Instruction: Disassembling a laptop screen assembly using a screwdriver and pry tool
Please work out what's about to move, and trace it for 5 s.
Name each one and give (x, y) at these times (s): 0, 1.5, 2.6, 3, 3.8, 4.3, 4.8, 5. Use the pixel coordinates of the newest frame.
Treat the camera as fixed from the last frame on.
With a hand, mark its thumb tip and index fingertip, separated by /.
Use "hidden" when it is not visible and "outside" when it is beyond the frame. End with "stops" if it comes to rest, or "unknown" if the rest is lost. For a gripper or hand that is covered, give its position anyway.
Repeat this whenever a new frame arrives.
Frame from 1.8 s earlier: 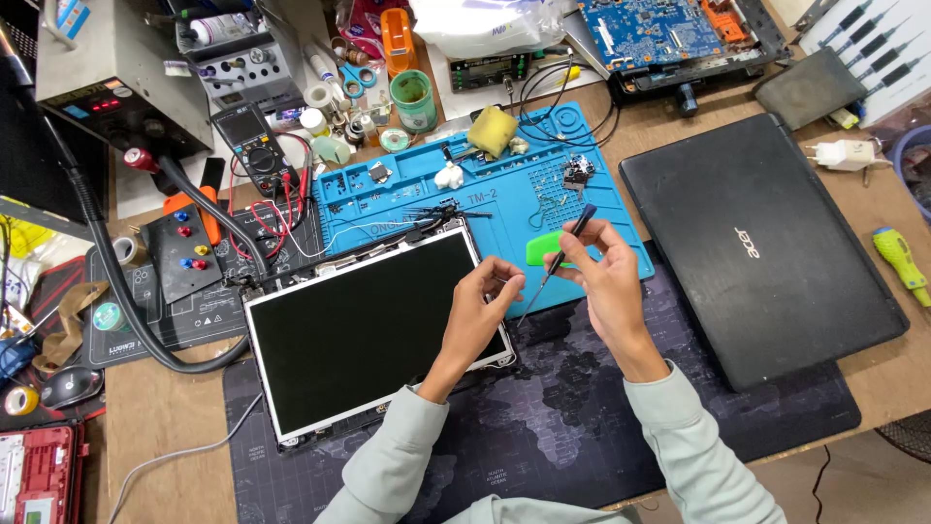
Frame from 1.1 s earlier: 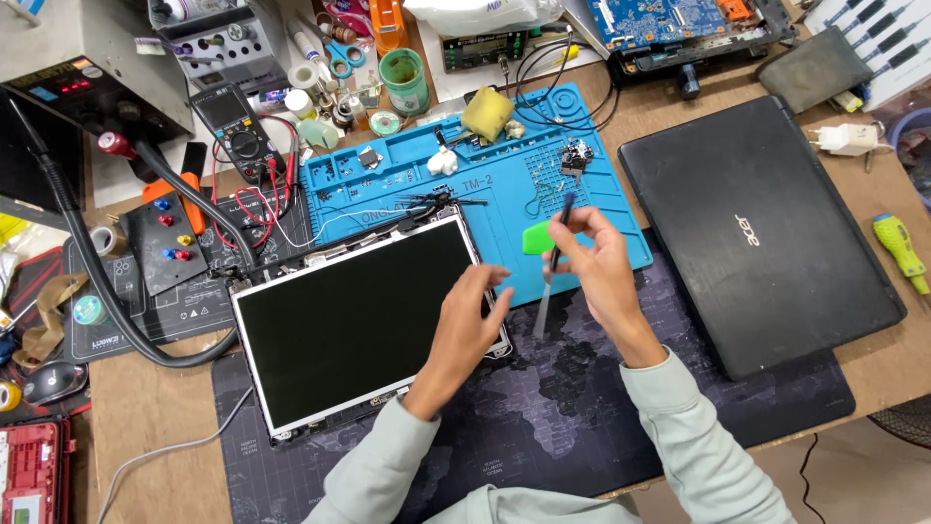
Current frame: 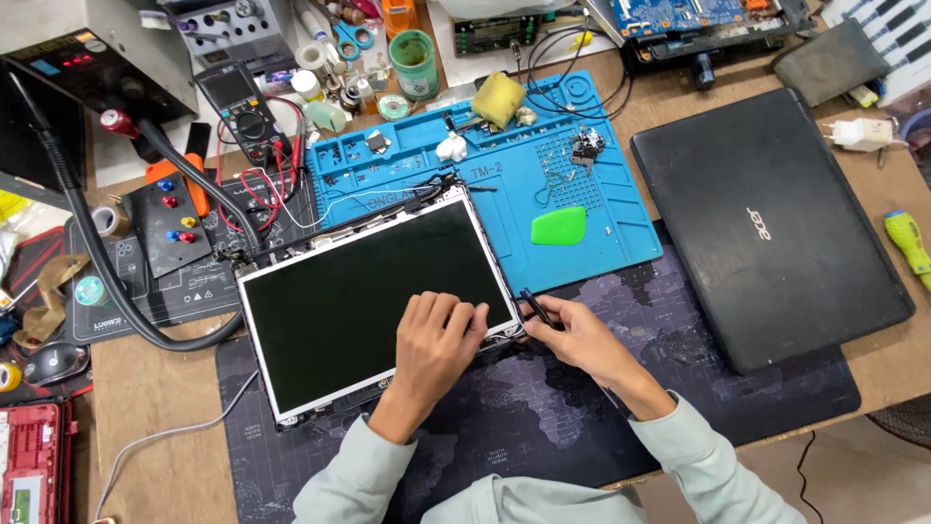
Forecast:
laptop screen assembly: (378, 306) (378, 281) (376, 283) (370, 273) (362, 273) stops
black precision screwdriver with blue cap: (570, 345) (562, 329) (604, 262) (606, 227) (587, 323) (522, 329) (584, 303) (591, 302)
green plastic pry pick: (559, 227) (559, 227) (559, 227) (562, 230) (529, 290) (496, 286) (530, 285) (531, 285)
left hand: (484, 305)/(469, 320) (492, 323)/(507, 320) (472, 317)/(489, 315) (474, 336)/(480, 346) (486, 326)/(477, 345) (483, 320)/(479, 337) stops
right hand: (524, 320)/(515, 313) (521, 308)/(520, 297) (556, 256)/(566, 232) (556, 249)/(594, 215) (536, 293)/(560, 304) (508, 319)/(504, 296) (533, 284)/(553, 290) (544, 276)/(552, 275)

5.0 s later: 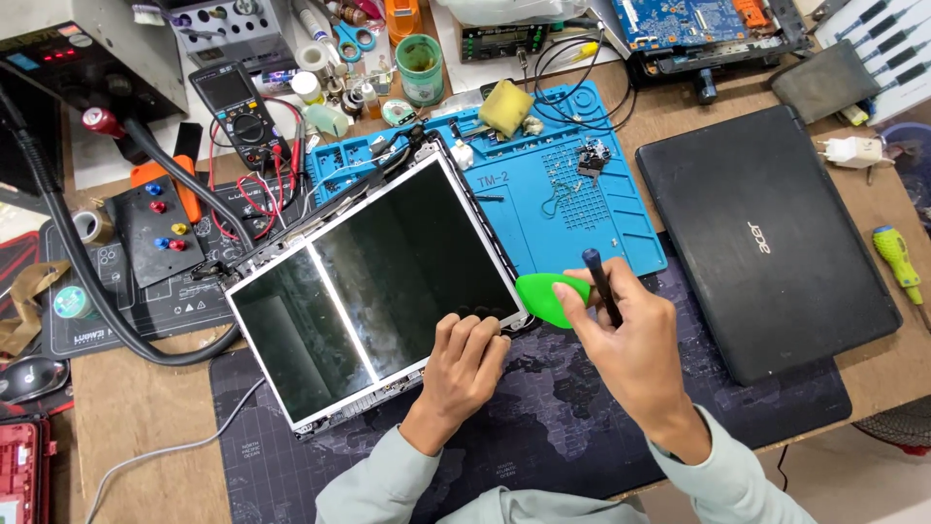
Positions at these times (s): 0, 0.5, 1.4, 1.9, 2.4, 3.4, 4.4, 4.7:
laptop screen assembly: (372, 285) (375, 283) (379, 304) stops
black precision screwdriver with blue cap: (614, 316) (599, 306) (589, 249) (562, 253) (526, 267) (558, 273) (579, 268) (604, 243)
left hand: (502, 330)/(495, 354) (494, 326)/(502, 345) (509, 334)/(501, 317) (532, 313)/(507, 323) (493, 284)/(497, 278) (441, 280)/(444, 276) (462, 279)/(464, 274) (517, 333)/(543, 341)
right hand: (566, 290)/(573, 288) (552, 295)/(555, 284) (625, 218)/(625, 206) (589, 230)/(597, 223) (540, 260)/(550, 252) (605, 273)/(622, 263) (624, 259)/(638, 258) (660, 236)/(661, 229)

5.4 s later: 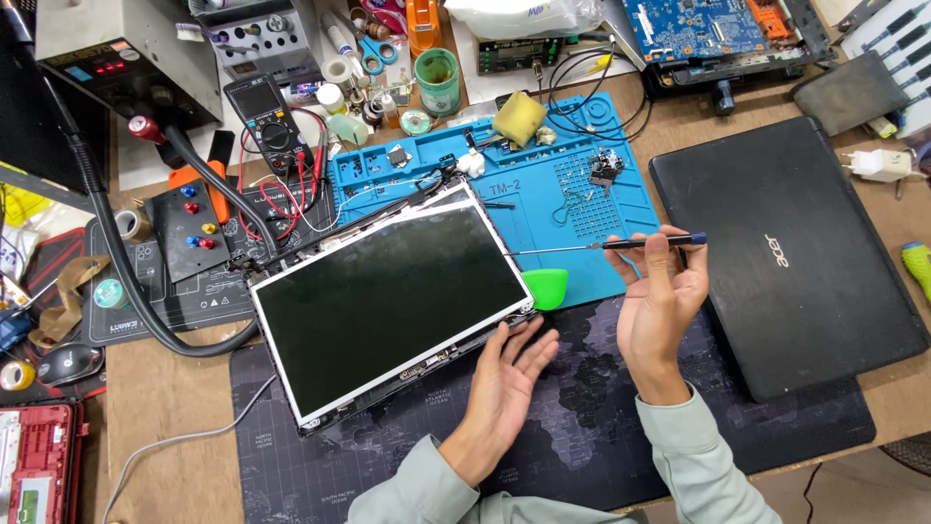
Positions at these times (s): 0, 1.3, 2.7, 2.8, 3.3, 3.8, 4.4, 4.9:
laptop screen assembly: (390, 298) (382, 291) (385, 289) (385, 294) (372, 325) (356, 328) (361, 328) (368, 331)
black precision screwdriver with blue cap: (605, 246) (627, 228) (707, 281) (709, 295) (701, 375) (686, 434) (657, 378) (599, 341)
green plastic pry pick: (545, 288) (549, 302) (558, 320) (556, 329) (516, 405) (490, 432) (499, 432) (509, 432)
left hand: (504, 326)/(524, 326) (506, 343)/(510, 347) (506, 368)/(491, 383) (503, 378)/(501, 382) (459, 440)/(494, 405) (442, 458)/(478, 416) (451, 457)/(488, 417) (458, 461)/(485, 420)
right hand: (661, 238)/(663, 233) (687, 216)/(695, 205) (787, 263)/(791, 256) (795, 281)/(771, 278) (885, 363)/(734, 367) (863, 417)/(694, 422) (849, 305)/(641, 355) (602, 330)/(724, 256)

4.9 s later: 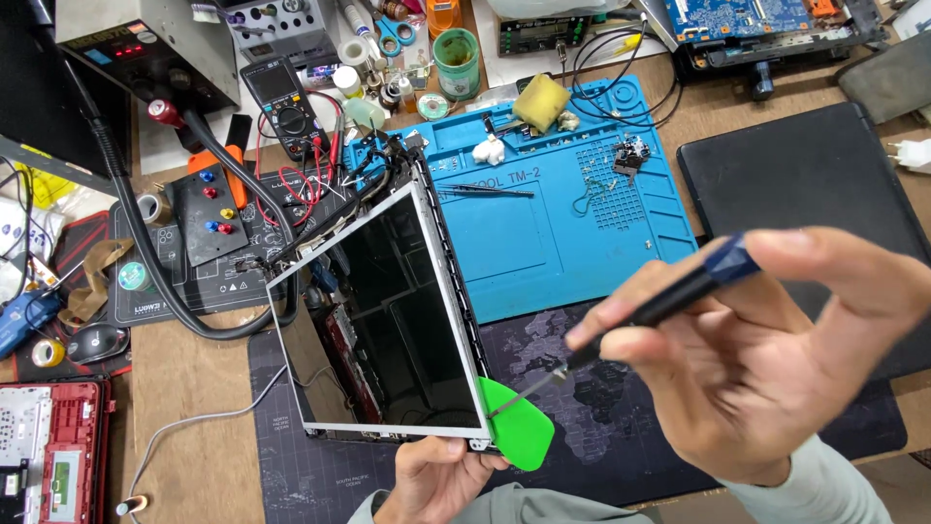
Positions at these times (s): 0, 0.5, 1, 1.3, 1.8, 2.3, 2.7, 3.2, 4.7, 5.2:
laptop screen assembly: (378, 317) (382, 314) (382, 310) (382, 308) (379, 308) (381, 306) (385, 304) (391, 302) (397, 293) (398, 297)
black precision screwdriver with blue cap: (611, 342) (659, 374) (663, 363) (669, 352) (675, 358) (684, 360) (679, 342) (683, 329) (692, 337) (685, 314)
green plastic pry pick: (516, 424) (527, 411) (528, 400) (527, 398) (523, 403) (529, 393) (533, 387) (544, 373) (559, 347) (562, 350)
left hand: (464, 450)/(493, 411) (474, 433)/(506, 407) (482, 419)/(519, 400) (486, 421)/(517, 394) (483, 424)/(516, 396) (488, 415)/(518, 387) (494, 411)/(522, 382) (503, 397)/(524, 378) (518, 375)/(525, 359) (520, 378)/(528, 372)
right hand: (614, 330)/(753, 256) (700, 367)/(832, 302) (694, 356)/(839, 284) (709, 338)/(848, 277) (726, 349)/(861, 305) (725, 356)/(858, 315) (766, 340)/(873, 289) (763, 309)/(858, 280) (787, 327)/(869, 321) (757, 284)/(844, 286)

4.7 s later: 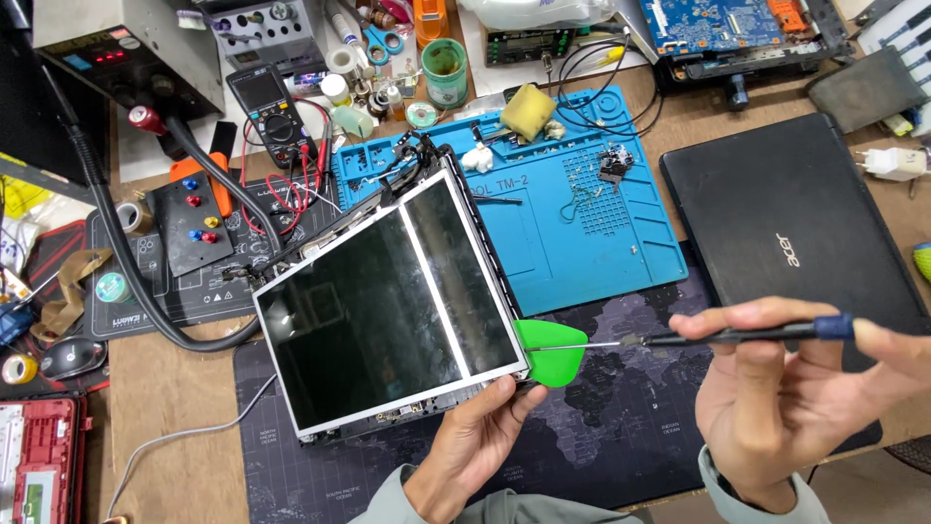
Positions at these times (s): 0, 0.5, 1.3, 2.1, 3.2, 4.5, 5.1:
laptop screen assembly: (388, 301) (390, 304) (397, 304) (401, 311) (404, 308) (409, 293) (410, 279)
black precision screwdriver with blue cap: (684, 339) (676, 317) (744, 242) (645, 270) (594, 332) (590, 356) (581, 353)
green plastic pry pick: (551, 352) (554, 355) (560, 338) (587, 281) (601, 261) stops
left hand: (511, 380)/(517, 364) (513, 383)/(521, 377) (521, 366)/(528, 356) (526, 338)/(529, 335) (545, 364)/(556, 334) (534, 320)/(541, 282) (526, 321)/(540, 280)
right hand: (774, 328)/(850, 321) (744, 287)/(826, 288) (761, 231)/(793, 208) (612, 256)/(602, 263) (563, 318)/(549, 301) (549, 319)/(543, 302) (541, 308)/(537, 301)

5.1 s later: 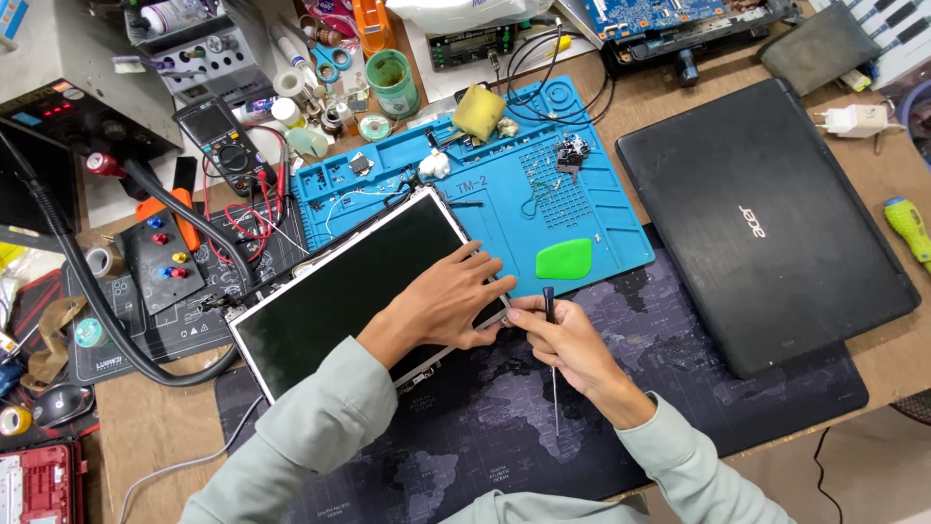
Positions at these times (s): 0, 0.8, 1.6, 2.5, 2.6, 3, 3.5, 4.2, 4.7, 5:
black precision screwdriver with blue cap: (553, 357) (573, 327) (600, 256) (592, 253) stops
left hand: (497, 329)/(507, 287) (505, 296)/(485, 298) stops
right hand: (509, 316)/(506, 308) (558, 299)/(540, 275) (637, 235)/(687, 207) (635, 221)/(674, 202) (633, 218)/(670, 196) (624, 214)/(668, 196) (639, 210)/(668, 198) (636, 212)/(666, 197) (635, 213)/(663, 199) (629, 215)/(666, 202)

